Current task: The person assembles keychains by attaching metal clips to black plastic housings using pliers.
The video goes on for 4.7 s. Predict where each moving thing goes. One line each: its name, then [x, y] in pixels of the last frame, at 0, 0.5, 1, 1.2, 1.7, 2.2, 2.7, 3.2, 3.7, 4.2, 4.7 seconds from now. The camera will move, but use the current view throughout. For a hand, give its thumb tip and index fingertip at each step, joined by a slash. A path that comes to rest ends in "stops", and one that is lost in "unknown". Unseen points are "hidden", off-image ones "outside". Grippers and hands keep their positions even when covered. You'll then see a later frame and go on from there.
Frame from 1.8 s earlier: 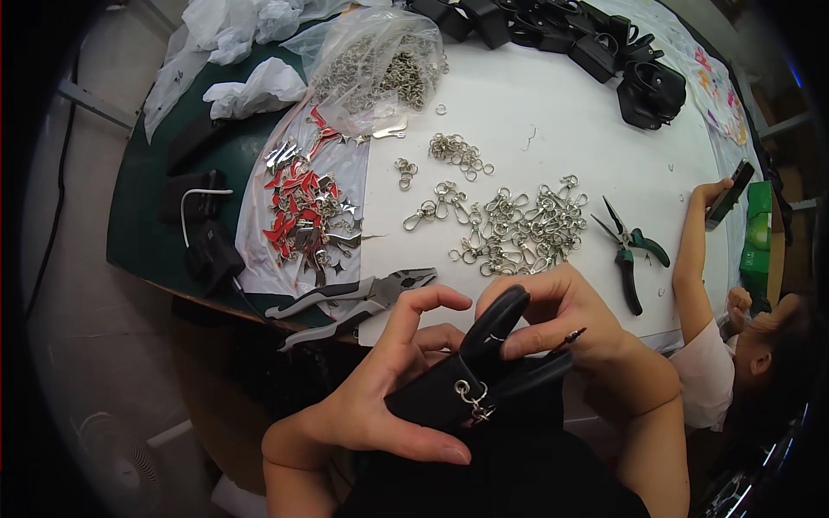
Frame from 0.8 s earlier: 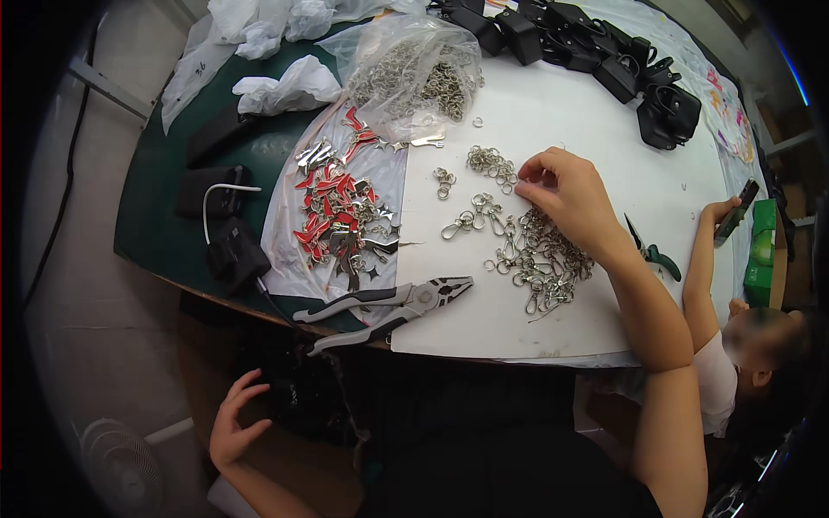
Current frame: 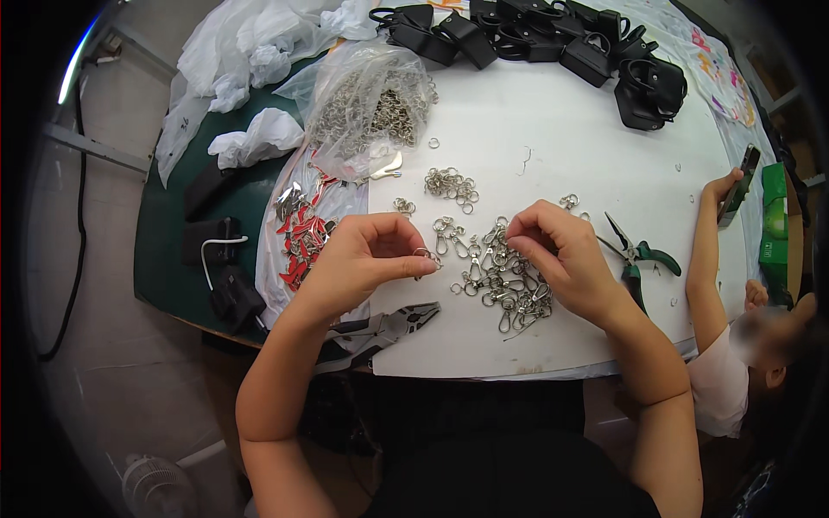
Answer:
black mini handbag: [469, 40] [469, 40] [469, 40] [469, 40] [469, 40] [469, 40] [469, 40] [469, 40] [469, 40] [475, 47] [504, 188]
silver keychain clasp with chain: [426, 258] [463, 254] [469, 265] [474, 273] [477, 275] [474, 268] [480, 269] [488, 264] [475, 283] [554, 222] [569, 239]
left hand: [430, 266]/[420, 258] [461, 262]/[466, 243] [464, 276]/[470, 254] [467, 281]/[477, 261] [464, 284]/[475, 263] [460, 275]/[469, 261] [458, 273]/[468, 259] [463, 298]/[471, 277] [462, 286]/[460, 276] [501, 34]/[447, 21] [513, 221]/[485, 165]
right hand: [515, 244]/[514, 238] [507, 270]/[495, 257] [500, 263]/[498, 242] [487, 291]/[492, 275] [493, 275]/[489, 281] [495, 270]/[497, 255] [499, 264]/[496, 270] [495, 267]/[493, 267] [479, 287]/[486, 273] [557, 233]/[564, 224] [582, 234]/[577, 233]

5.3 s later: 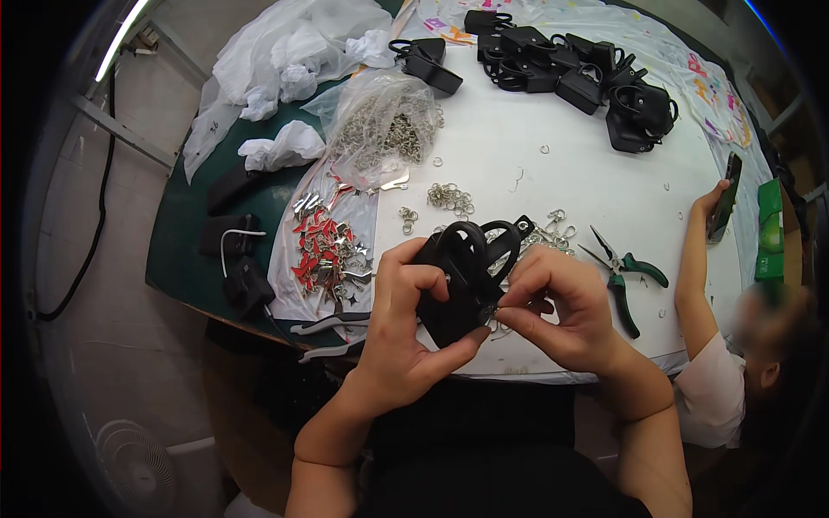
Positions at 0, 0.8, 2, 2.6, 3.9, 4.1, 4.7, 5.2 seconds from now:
black mini handbag: [460, 291] [447, 300] [459, 355] [451, 354] [441, 350] [435, 352] [413, 350] [412, 349]
grey-handled combination pliers: [350, 335] [350, 335] [343, 321] [373, 366] [348, 356] [346, 356] [339, 366] [337, 362]
green-handled needle-nose pliers: [620, 271] [620, 271] [620, 271] [620, 271] [635, 281] [563, 373] [540, 379] [538, 378]
silver keychain clasp with chain: [496, 310] hidden hidden hidden [479, 358] [476, 362] [464, 376] [473, 366]
left hand: [474, 333]/[440, 287] [467, 344]/[427, 304] [349, 340]/[329, 337] [346, 395]/[337, 371] [331, 363]/[331, 326] [329, 364]/[327, 328] [324, 371]/[322, 336] [325, 361]/[320, 323]
right hand: [499, 314]/[509, 303] [523, 300]/[524, 292] [491, 368]/[504, 360] [478, 379]/[496, 368] [620, 308]/[635, 266] [558, 390]/[573, 329] [544, 392]/[552, 336] [527, 409]/[539, 351]

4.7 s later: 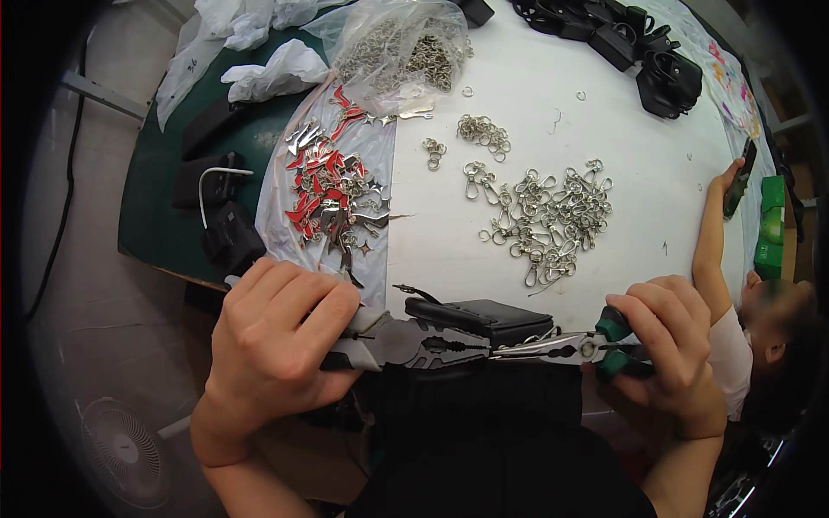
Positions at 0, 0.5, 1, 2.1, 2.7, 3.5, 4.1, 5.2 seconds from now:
black mini handbag: [486, 320] [480, 316] [476, 319] [475, 301] [493, 299] [491, 323] [508, 309] [498, 306]
grey-handled combination pliers: [365, 339] [363, 336] [368, 333] [370, 323] [352, 316] [415, 275] stops
green-handled needle-nose pliers: [604, 346] [597, 344] [597, 339] [586, 323] [621, 311] [605, 322] [660, 216] [660, 216]
silver keychain clasp with chain: [525, 344] [532, 331] [531, 327] [533, 298] [560, 289] hidden hidden hidden
left hand: [339, 344]/[340, 301] [341, 332]/[340, 285] [340, 335]/[346, 288] [362, 343]/[351, 289] [359, 333]/[341, 294] [486, 356]/[482, 290] [496, 331]/[519, 270] [410, 134]/[409, 110]
right hand: [594, 358]/[616, 298] [573, 376]/[595, 313] [574, 362]/[598, 303] [568, 356]/[587, 301] [599, 333]/[626, 278] [588, 338]/[607, 281] [549, 191]/[555, 172] [552, 184]/[546, 173]

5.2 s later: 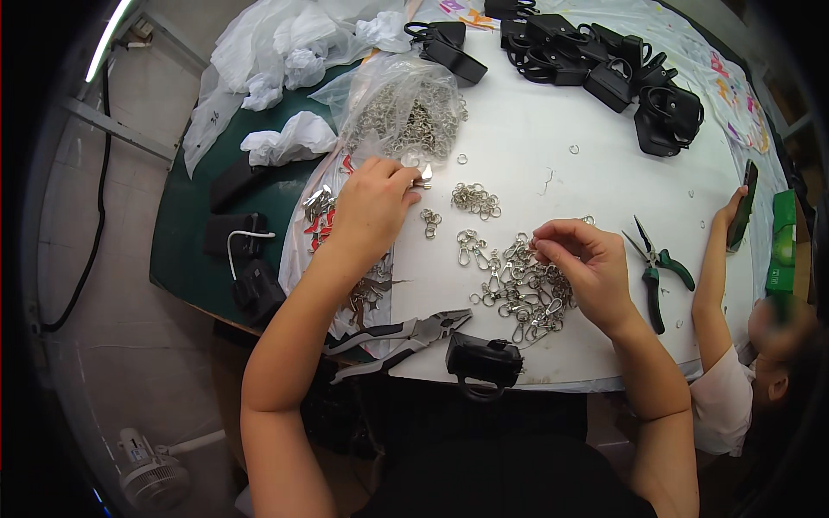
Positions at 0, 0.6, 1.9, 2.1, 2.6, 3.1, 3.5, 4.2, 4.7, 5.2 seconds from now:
black mini handbag: [484, 360] [484, 360] [482, 365] [491, 378] [477, 369] [486, 367] [491, 367] [493, 366] [499, 368] [491, 363]
red and silver high-heel charm: [421, 176] [435, 193] [565, 294] [566, 307] [523, 357] [529, 334] [537, 325] hidden hidden hidden
short silver chain with jump ring: [534, 242] [524, 260] [587, 257] [593, 265] [503, 373] [506, 347] [505, 344] [502, 338] [499, 334] [500, 350]
left hand: [414, 198]/[412, 176] [435, 208]/[438, 203] [497, 422]/[479, 395] [495, 424]/[471, 407] [476, 343]/[478, 320] [485, 343]/[483, 321] [492, 351]/[488, 325] [488, 345]/[481, 321] [503, 352]/[488, 324] [501, 364]/[485, 350]
right hand: [541, 245]/[536, 235] [528, 267]/[526, 258] [608, 245]/[586, 247] [619, 246]/[601, 261] [509, 378]/[511, 369] [512, 354]/[514, 340] [510, 348]/[512, 337] [505, 343]/[498, 327] [502, 344]/[508, 331] [514, 357]/[511, 346]

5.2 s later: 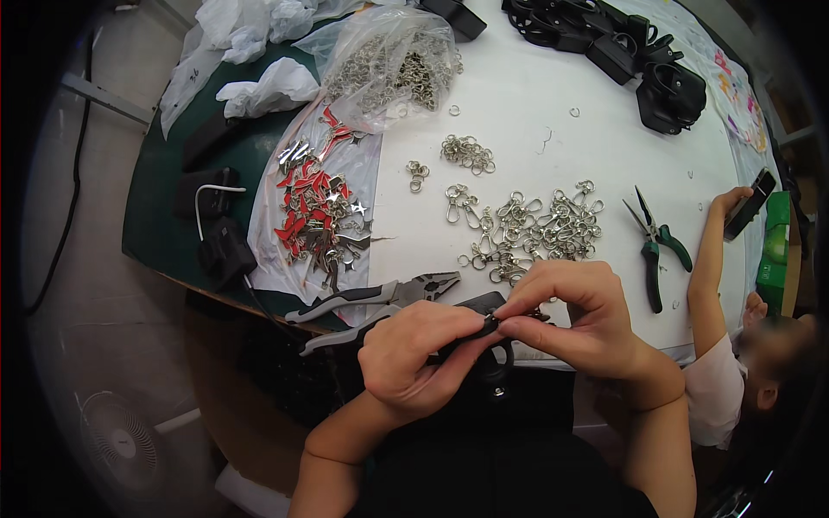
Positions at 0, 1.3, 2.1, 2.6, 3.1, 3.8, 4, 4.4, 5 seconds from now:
short silver chain with jump ring: [494, 319] [501, 369] [509, 374] [508, 370] [509, 374] [511, 379] [511, 377] [511, 363] [512, 377]
left hand: [492, 336]/[477, 318] [485, 377]/[488, 372] [489, 378]/[503, 373] [494, 378]/[495, 367] [491, 381]/[477, 372] [491, 396]/[481, 371] [491, 391]/[487, 365] [498, 391]/[487, 373] [378, 325]/[355, 312]
right hand: [509, 328]/[507, 314] [501, 373]/[513, 358] [517, 374]/[526, 365] [510, 378]/[518, 363] [511, 387]/[498, 367] [505, 397]/[508, 374] [507, 389]/[512, 366] [505, 380]/[522, 365] [518, 383]/[530, 374]

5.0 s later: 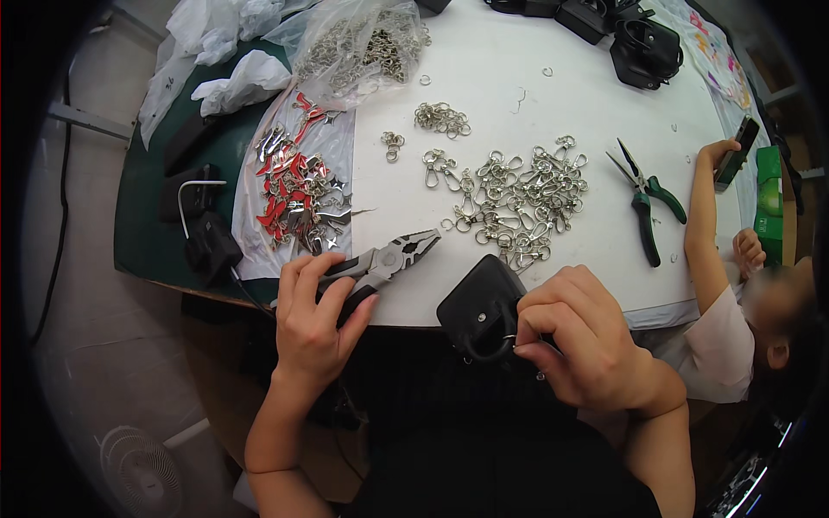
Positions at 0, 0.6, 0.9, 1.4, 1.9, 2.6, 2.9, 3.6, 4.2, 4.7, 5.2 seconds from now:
black mini handbag: [482, 308] [485, 303] [480, 308] [486, 310] [473, 298] [463, 294] [458, 288] [447, 284] [479, 290] [478, 321] [468, 342]
grey-handled combination pliers: [367, 271] [362, 333] [363, 344] [369, 348] [345, 324] [332, 328] [327, 330] [329, 328] [336, 287] [340, 262] [340, 262]
green-handled needle-nose pliers: [645, 192] [645, 192] [645, 192] [645, 192] [647, 193] [597, 333] [588, 335] [591, 340] [618, 320] stops
red and silver high-heel charm: hidden hidden hidden hidden [508, 284] [503, 299] [498, 296] [504, 283] [526, 293] [540, 299] [531, 302]
short silver chain with jump ring: [510, 339] [496, 351] [491, 361] [498, 369] [486, 323] [486, 330] [480, 327] [490, 318] [518, 317] [540, 328] [544, 333]
left hand: [369, 303]/[344, 291] [341, 368]/[326, 335] [328, 382]/[319, 343] [336, 390]/[308, 347] [356, 363]/[326, 296] [362, 363]/[318, 298] [363, 362]/[312, 304] [358, 348]/[314, 282] [373, 313]/[333, 272] [454, 409]/[442, 240] [495, 398]/[499, 267]
right hand: [517, 346]/[528, 333] [508, 359]/[512, 338] [507, 369]/[507, 350] [516, 376]/[510, 354] [645, 221]/[670, 186] [585, 360]/[618, 281] [576, 370]/[605, 295] [571, 389]/[598, 309] [591, 361]/[624, 280] [591, 371]/[611, 284] [587, 372]/[599, 284]

